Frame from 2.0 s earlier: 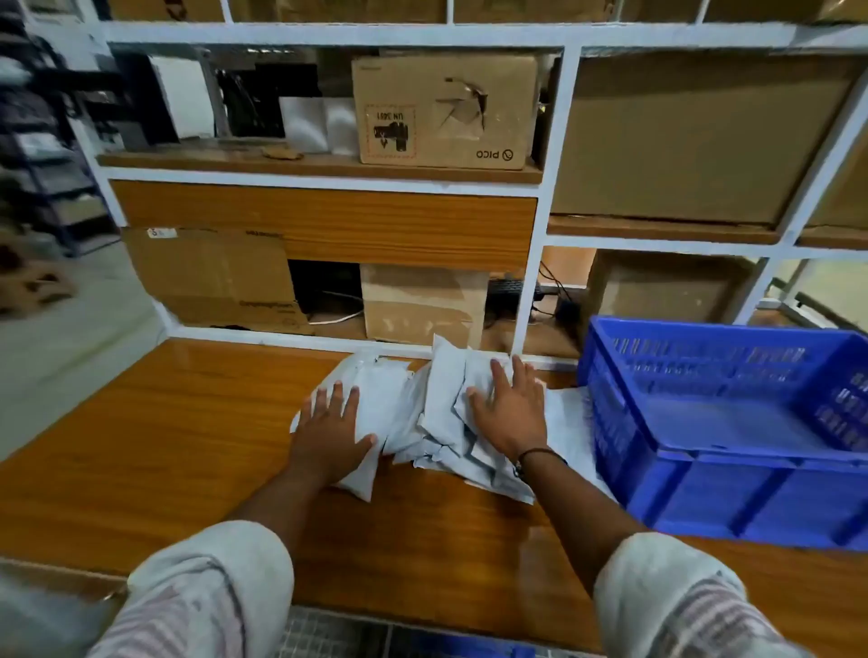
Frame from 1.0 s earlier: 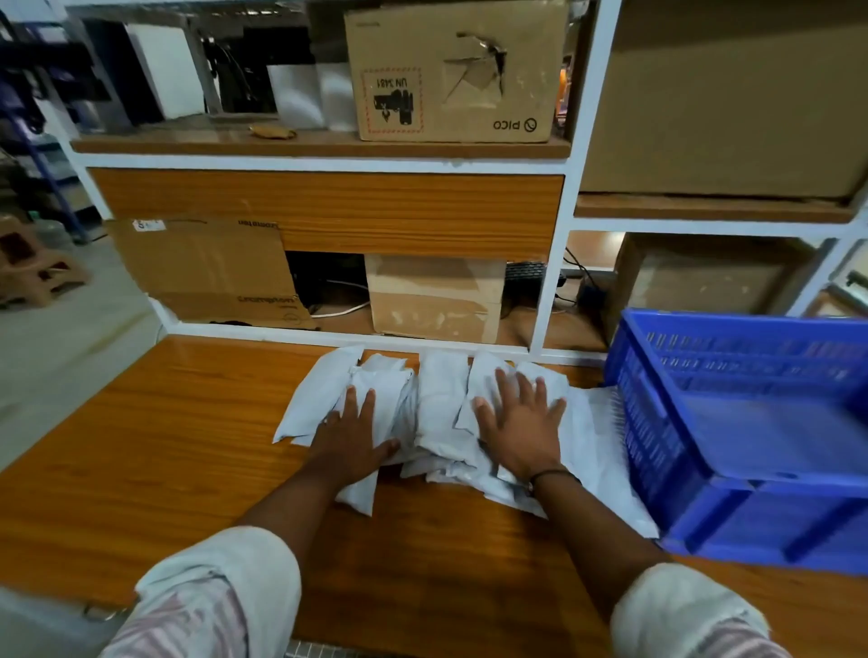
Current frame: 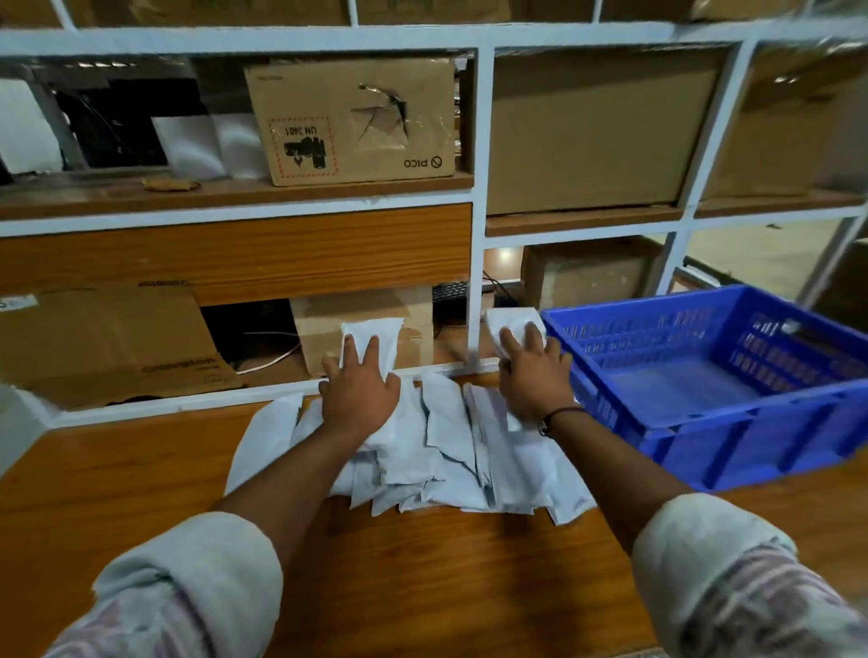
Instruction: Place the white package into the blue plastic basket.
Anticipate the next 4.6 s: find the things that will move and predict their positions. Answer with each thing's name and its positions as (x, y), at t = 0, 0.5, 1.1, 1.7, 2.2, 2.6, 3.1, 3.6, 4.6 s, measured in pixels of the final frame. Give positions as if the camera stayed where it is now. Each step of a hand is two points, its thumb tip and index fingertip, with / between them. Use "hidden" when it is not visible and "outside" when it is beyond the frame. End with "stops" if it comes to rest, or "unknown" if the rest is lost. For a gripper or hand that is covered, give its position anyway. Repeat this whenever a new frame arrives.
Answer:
white package: (370, 373) (500, 338) (638, 363) (611, 392) stops
white package: (519, 360) (633, 312) (674, 360) (668, 382) (668, 391) (651, 395) stops
left hand: (392, 372)/(372, 337) (518, 318)/(492, 288) (642, 352)/(612, 327) (608, 385)/(583, 359) (624, 432)/(597, 382) (621, 434)/(596, 382) (604, 418)/(595, 379) (597, 402)/(587, 394) (612, 427)/(605, 394)
right hand: (504, 366)/(503, 333) (618, 308)/(615, 279) (669, 365)/(646, 345) (663, 385)/(640, 365) (653, 387)/(639, 364) (683, 429)/(637, 394) (671, 427)/(633, 389) (658, 413)/(616, 377) (666, 420)/(615, 385)

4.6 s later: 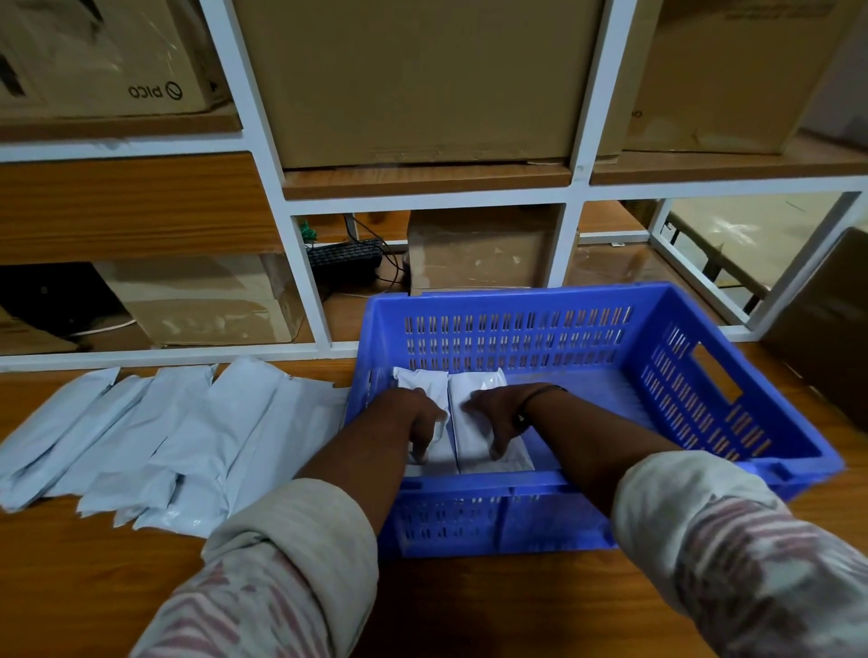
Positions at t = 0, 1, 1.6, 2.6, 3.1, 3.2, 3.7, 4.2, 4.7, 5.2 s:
white package: (152, 440) (152, 440) (152, 440) (149, 436) (133, 434) (120, 411) (245, 335) (498, 374) (525, 414) (531, 424)
white package: (221, 423) (221, 423) (221, 423) (217, 426) (227, 426) (220, 422) (348, 312) (575, 360) (581, 418) (585, 432)
left hand: (418, 457)/(443, 408) (441, 372)/(440, 322) (154, 407)/(150, 363) (149, 427)/(141, 388) (148, 426)/(129, 376) (138, 406)/(114, 357) (258, 329)/(229, 280) (511, 369)/(485, 323) (551, 411)/(513, 370) (549, 451)/(529, 369)
right hand: (496, 454)/(465, 397) (460, 361)/(460, 295) (212, 388)/(234, 322) (176, 423)/(219, 395) (190, 433)/(222, 383) (190, 423)/(216, 373) (336, 326)/(340, 270) (569, 369)/(572, 324) (557, 429)/(563, 383) (586, 460)/(561, 404)

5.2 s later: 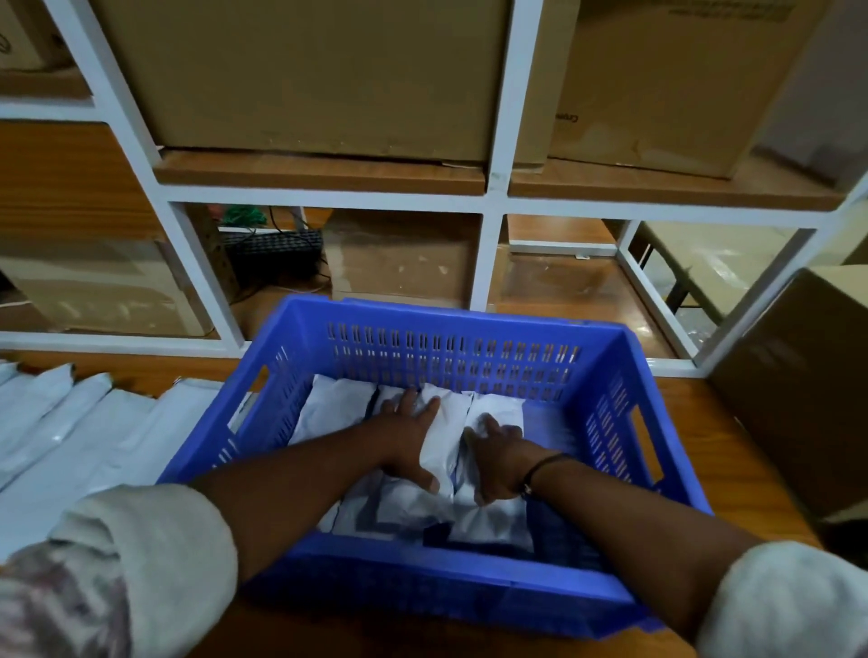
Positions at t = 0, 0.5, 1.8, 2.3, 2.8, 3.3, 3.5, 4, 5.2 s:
white package: (27, 414) (27, 414) (27, 414) (27, 414) (27, 414) (27, 414) (27, 414) outside outside
white package: (152, 441) (152, 441) (152, 441) (152, 441) (152, 441) (152, 441) (152, 441) (145, 474) (104, 428)
left hand: (438, 491)/(438, 394) (435, 522)/(465, 405) (436, 512)/(456, 402) (437, 514)/(457, 403) (417, 446)/(416, 360) (158, 364)/(160, 325) (45, 382)/(49, 348) (26, 445)/outside outside
right hand: (482, 502)/(473, 435) (490, 490)/(481, 419) (497, 519)/(467, 424) (497, 519)/(471, 424) (463, 444)/(465, 360) (210, 360)/(254, 289) (73, 384)/(123, 313) (101, 459)/(176, 422) (96, 428)/(109, 374)

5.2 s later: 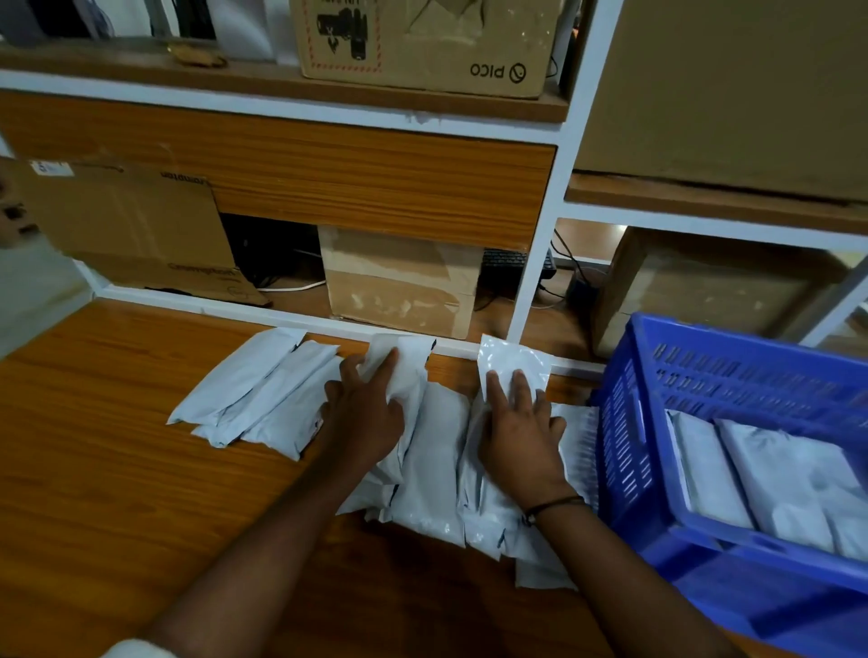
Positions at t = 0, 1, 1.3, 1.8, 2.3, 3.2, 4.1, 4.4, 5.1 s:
white package: (387, 414) (767, 395) outside (837, 504) (811, 499) (739, 460) (671, 460) (651, 461) (657, 460)
white package: (511, 421) outside outside outside outside outside outside stops
left hand: (398, 396)/(389, 346) (761, 377)/(749, 315) outside/(858, 382) (834, 484)/(812, 433) (836, 510)/(796, 436) (753, 434)/(730, 399) (679, 492)/(704, 404) (666, 486)/(674, 404) (694, 491)/(683, 397)
right hand: (489, 419)/(495, 370) (850, 400)/(866, 343) outside outside outside outside (787, 501)/(740, 435) (781, 521)/(727, 454) (779, 505)/(721, 424)

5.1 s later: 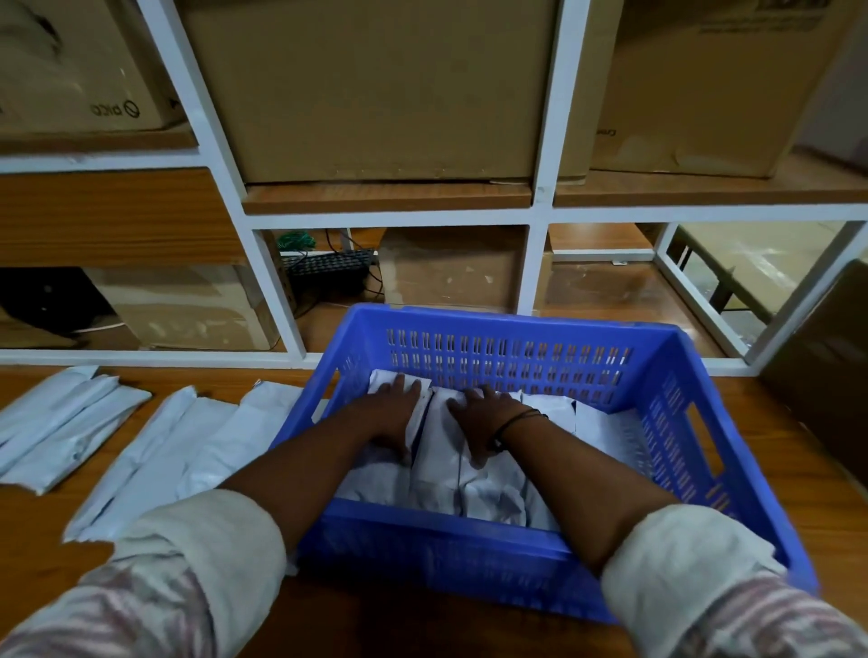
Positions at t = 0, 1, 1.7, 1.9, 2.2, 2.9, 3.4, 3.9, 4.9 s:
white package: (387, 438) (363, 438) stops
white package: (241, 434) (241, 434) (221, 452) (223, 455) (184, 452) (201, 449) (178, 449) (196, 450) (249, 344)
left hand: (408, 462)/(418, 376) (318, 367)/(324, 296) (23, 409)/(24, 395) (21, 423)/(13, 396) (66, 442)/(58, 405) (57, 428)/(36, 403) (48, 401)/(40, 367) (128, 464)/(96, 413) (185, 363)/(179, 310)
right hand: (481, 462)/(451, 394) (366, 368)/(396, 300) (141, 430)/(217, 396) (132, 442)/(225, 408) (96, 457)/(184, 410) (149, 444)/(195, 404) (113, 449)/(167, 404) (143, 439)/(194, 400) (194, 353)/(222, 287)

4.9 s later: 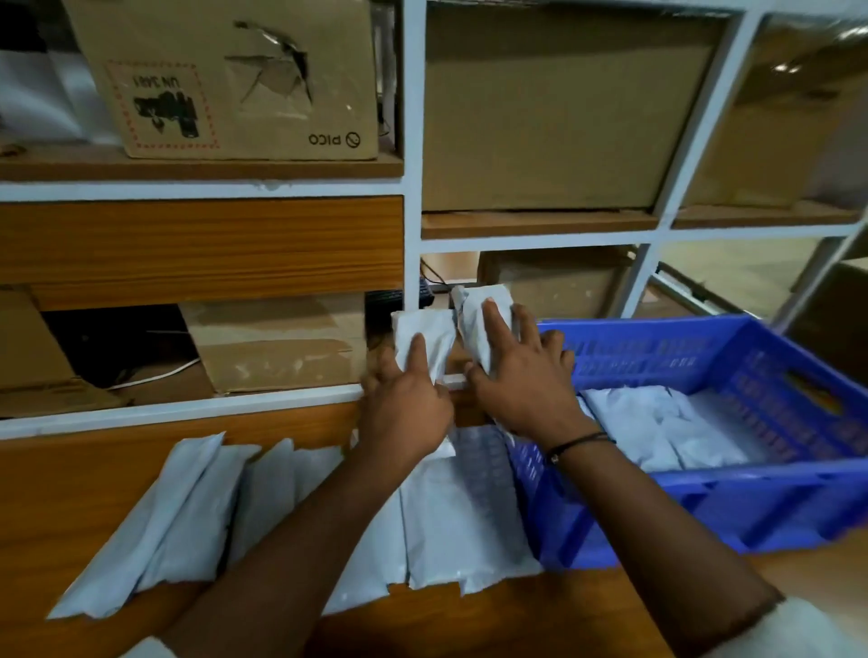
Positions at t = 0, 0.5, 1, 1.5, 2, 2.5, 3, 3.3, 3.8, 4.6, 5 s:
white package: (423, 380) (629, 365) (643, 409) (646, 425) (620, 430) (614, 435) (611, 435) (611, 435) (613, 436) (613, 432) (614, 439)
white package: (491, 353) (677, 361) (710, 396) (705, 409) (670, 421) (657, 426) (660, 428) (655, 431) (659, 432) (670, 428) (669, 437)
left hand: (440, 375)/(415, 327) (600, 371)/(568, 327) (611, 412)/(580, 377) (645, 463)/(605, 380) (621, 477)/(585, 393) (626, 478)/(584, 393) (628, 476)/(588, 393) (624, 475)/(586, 390) (625, 477)/(585, 391) (633, 466)/(589, 383) (621, 411)/(585, 346)
right hand: (469, 361)/(490, 298) (654, 365)/(671, 315) (685, 391)/(689, 351) (682, 402)/(682, 363) (688, 454)/(640, 381) (670, 447)/(640, 397) (670, 457)/(622, 385) (668, 437)/(626, 382) (673, 453)/(624, 392) (666, 439)/(628, 366) (629, 377)/(626, 314)

